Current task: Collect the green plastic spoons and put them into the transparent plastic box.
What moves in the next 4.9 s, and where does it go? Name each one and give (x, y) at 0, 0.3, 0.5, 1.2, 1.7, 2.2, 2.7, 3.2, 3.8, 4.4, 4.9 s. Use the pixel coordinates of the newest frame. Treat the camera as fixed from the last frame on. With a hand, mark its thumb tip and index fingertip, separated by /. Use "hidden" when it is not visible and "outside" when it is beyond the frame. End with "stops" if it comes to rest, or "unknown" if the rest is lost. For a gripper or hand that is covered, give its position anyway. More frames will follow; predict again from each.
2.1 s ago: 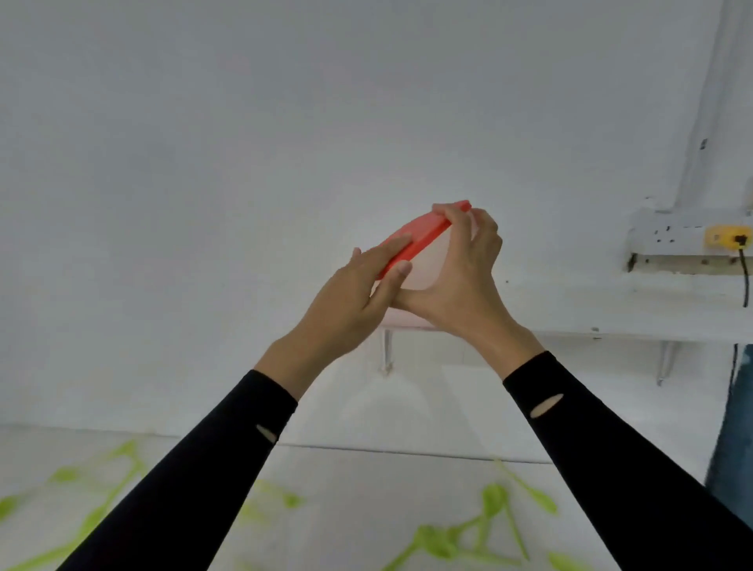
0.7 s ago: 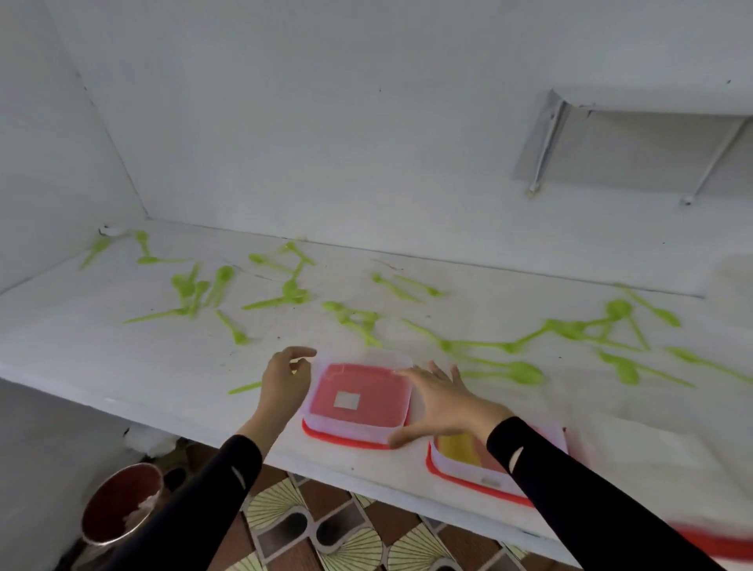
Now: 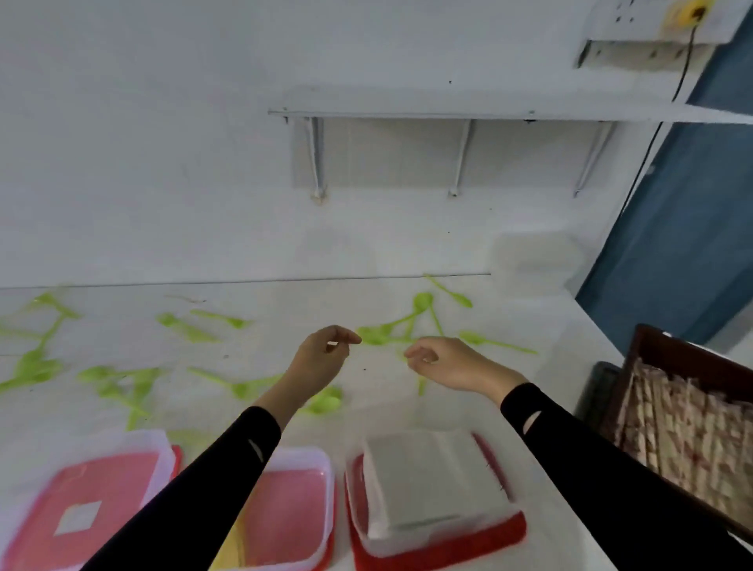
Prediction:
bunch of green plastic spoons: hidden hidden hidden hidden hidden (385, 284) (293, 321) (315, 395) (239, 392) (225, 394) (171, 361)
green plastic spoon: (494, 343) (494, 343) (473, 337) (495, 305) (503, 290) hidden hidden hidden hidden hidden hidden
green plastic spoon: (451, 293) (451, 293) (451, 293) (447, 288) (447, 278) (470, 268) hidden hidden hidden hidden hidden
green plastic spoon: (421, 379) (421, 379) (421, 379) (405, 321) hidden hidden hidden hidden hidden hidden hidden
left hand: (339, 347)/(358, 345) (405, 351)/(402, 346) (432, 370)/(408, 352) (407, 312)/(406, 311) (425, 303)/(414, 299) (403, 265)/(404, 274) (327, 321)/(310, 325) (327, 407)/(319, 389) (256, 408)/(257, 381) (255, 378)/(257, 362) (181, 309)/(188, 301)
right hand: (409, 362)/(405, 358) (475, 341)/(470, 332) (487, 336)/(474, 330) (458, 303)/(468, 293) (474, 283)/(473, 277) (436, 288)/(418, 278) (369, 329)/(367, 321) (353, 353)/(350, 340) (327, 390)/(331, 375) (285, 315)/(285, 305) (185, 310)/(189, 310)

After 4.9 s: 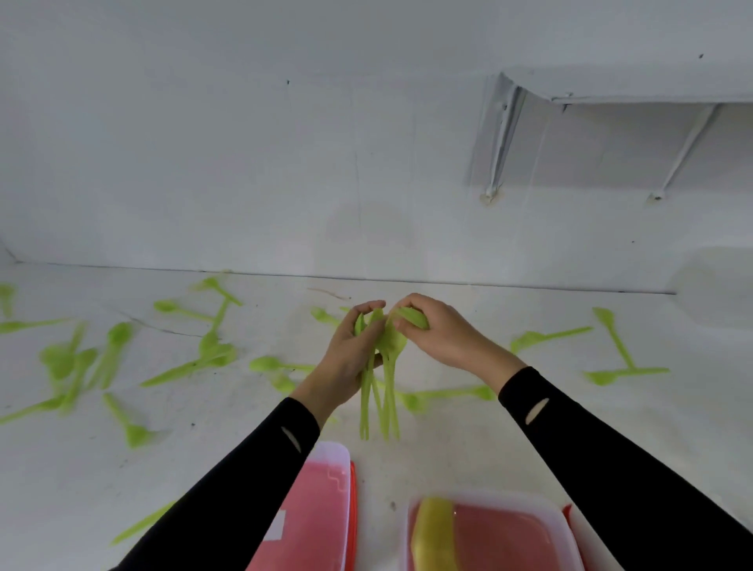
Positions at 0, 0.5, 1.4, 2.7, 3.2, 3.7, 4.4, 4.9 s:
transparent plastic box with red lid: (306, 512) (306, 512) (306, 512) (306, 512) (306, 512) (325, 523) (345, 499) (345, 499)
bunch of green plastic spoons: (376, 371) (338, 365) (298, 371) (335, 403) (243, 438) (184, 468) (57, 447) (32, 437)
left hand: (387, 315)/(388, 306) (349, 318)/(340, 307) (283, 314)/(295, 312) (325, 360)/(349, 365) (230, 374)/(218, 374) (170, 391)/(182, 393) (85, 362)/(91, 367) (92, 368)/(97, 372)
right hand: (393, 318)/(393, 317) (377, 309)/(376, 317) (312, 357)/(303, 326) (355, 382)/(342, 363) (306, 407)/(298, 398) (374, 459)/(331, 447) (264, 367)/(260, 358) (264, 361)/(257, 349)

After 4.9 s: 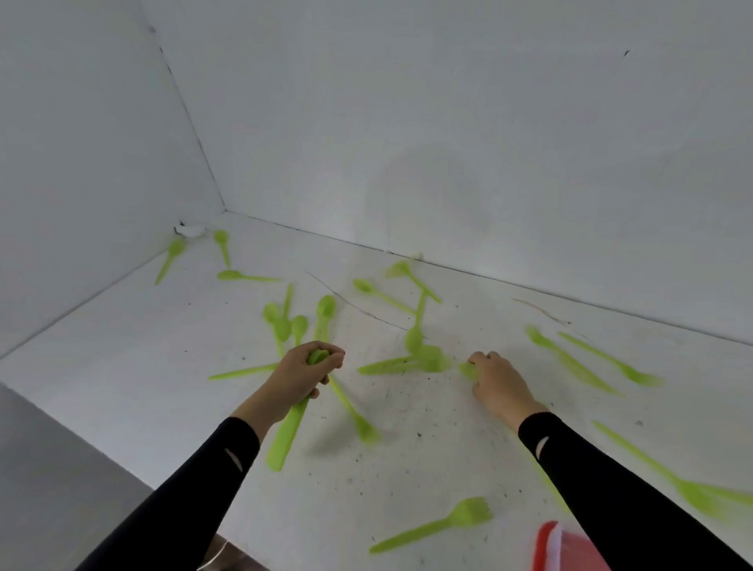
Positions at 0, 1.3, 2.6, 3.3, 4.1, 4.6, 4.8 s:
bunch of green plastic spoons: (294, 412) (311, 332) (446, 324) outside outside (381, 461) (325, 413)
green plastic spoon: (324, 318) (328, 300) (488, 322) outside hidden hidden hidden
left hand: (343, 354)/(343, 357) (330, 301)/(327, 299) (470, 276)/(466, 274) outside (635, 504)/(638, 505) (369, 361)/(392, 399) (308, 338)/(311, 342)
right hand: (484, 380)/(470, 361) (398, 282)/(399, 271) (636, 363)/(622, 362) outside outside/(670, 524) (381, 422)/(384, 446) (338, 369)/(338, 368)

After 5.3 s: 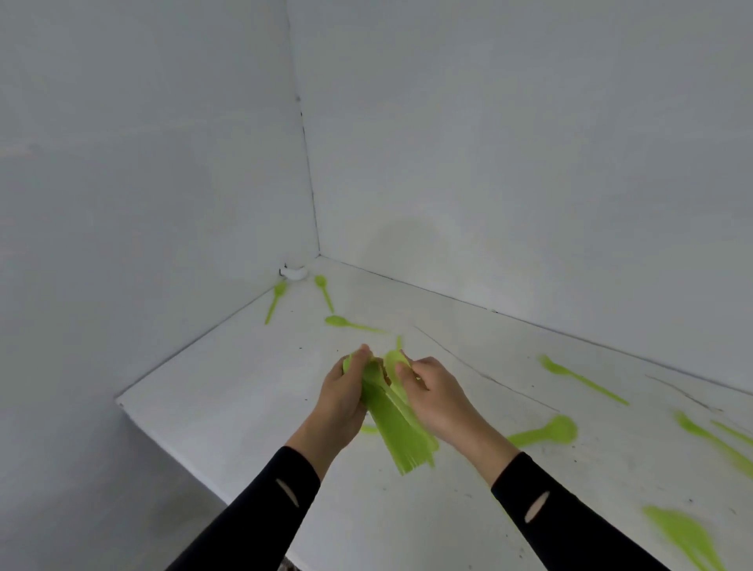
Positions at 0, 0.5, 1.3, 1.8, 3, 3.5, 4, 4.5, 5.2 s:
bunch of green plastic spoons: (391, 414) (322, 360) (276, 292) (287, 292) (351, 369) (350, 389) (354, 368) (368, 388) (445, 373)
green plastic spoon: (351, 325) (351, 325) (329, 294) (343, 288) hidden hidden hidden hidden hidden
green plastic spoon: (398, 365) (398, 365) (398, 365) (398, 365) (398, 365) (396, 367) (418, 355) (479, 338) (551, 410)
left hand: (369, 347)/(383, 363) (320, 319)/(325, 308) (286, 286)/(278, 283) (290, 294)/(291, 289) (354, 326)/(358, 312) (380, 361)/(372, 351) (377, 332)/(382, 327) (406, 351)/(393, 351) (494, 347)/(503, 338)
right hand: (398, 363)/(391, 375) (352, 304)/(349, 303) (324, 295)/(337, 292) (346, 298)/(347, 297) (409, 343)/(407, 335) (406, 386)/(406, 371) (446, 374)/(433, 359) (501, 359)/(490, 358) (576, 386)/(556, 387)

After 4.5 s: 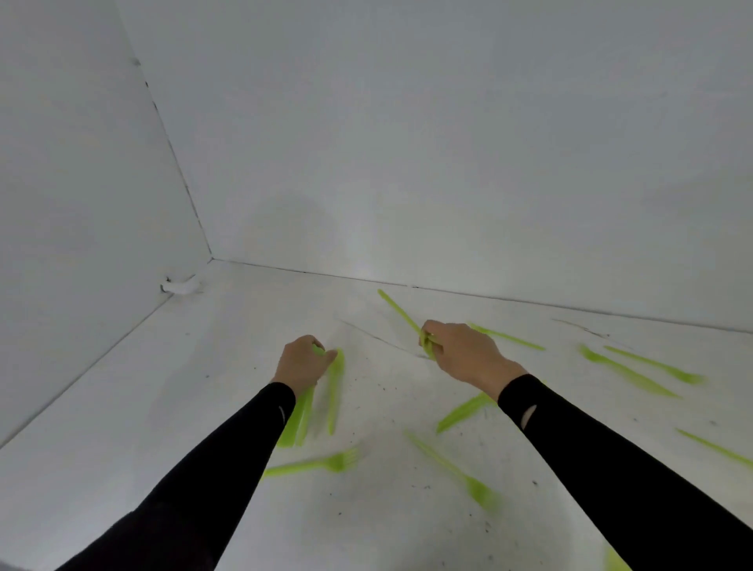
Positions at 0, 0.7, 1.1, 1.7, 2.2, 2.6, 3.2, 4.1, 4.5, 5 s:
bunch of green plastic spoons: (301, 406) (380, 370) (421, 389) (561, 416) outside outside outside outside stops
green plastic spoon: (408, 320) (492, 376) hidden hidden hidden hidden hidden hidden hidden hidden
left hand: (336, 352)/(321, 355) (426, 329)/(433, 317) (460, 347)/(466, 324) (599, 358)/(600, 342) outside outside outside outside outside outside
right hand: (436, 339)/(424, 340) (508, 350)/(490, 355) (503, 335)/(503, 334) (613, 356)/(629, 357) outside outside outside outside outside outside

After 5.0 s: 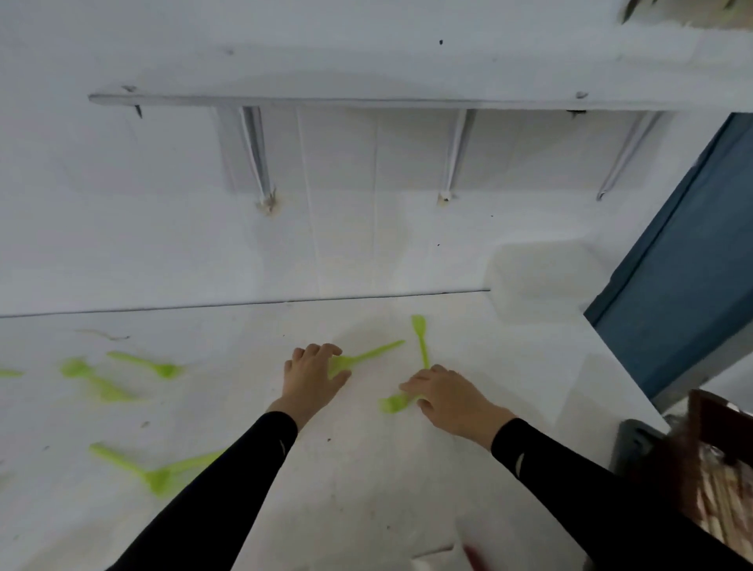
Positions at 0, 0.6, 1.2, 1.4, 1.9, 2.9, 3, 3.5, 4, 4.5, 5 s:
green plastic fork: (368, 354) (403, 275) (386, 373) (383, 362) (391, 358) hidden hidden hidden hidden hidden hidden
green plastic fork: (421, 339) (415, 334) (371, 324) (373, 344) (378, 375) hidden hidden hidden hidden hidden hidden
green plastic fork: (404, 400) (433, 359) (431, 325) (416, 342) (423, 322) hidden hidden hidden hidden hidden hidden
green plastic fork: (298, 404) (298, 404) (298, 404) (298, 404) (298, 404) (298, 404) (298, 404) (298, 404) (323, 402) (228, 442) hidden
green plastic fork: (194, 461) (194, 461) (194, 461) (194, 461) (194, 461) (194, 461) (194, 461) (194, 461) (223, 449) hidden hidden
bunch of green plastic forks: hidden hidden hidden hidden hidden (397, 380) (383, 366) (278, 385) (264, 441) (197, 451) outside
left hand: (345, 367)/(337, 350) (370, 296)/(370, 300) (327, 325)/(345, 332) (313, 311)/(336, 327) (347, 312)/(359, 313) (390, 331)/(401, 323) (370, 321)/(383, 310) (277, 387)/(279, 384) (272, 446)/(271, 423) (219, 375)/(232, 387) outside/(37, 416)
right hand: (421, 396)/(401, 380) (438, 368)/(447, 367) (420, 336)/(437, 346) (412, 348)/(428, 354) (436, 336)/(427, 297) (399, 366)/(390, 352) (397, 366)/(390, 342) (338, 391)/(314, 368) (362, 372)/(348, 365) (236, 387)/(228, 375) (35, 417)/(9, 384)

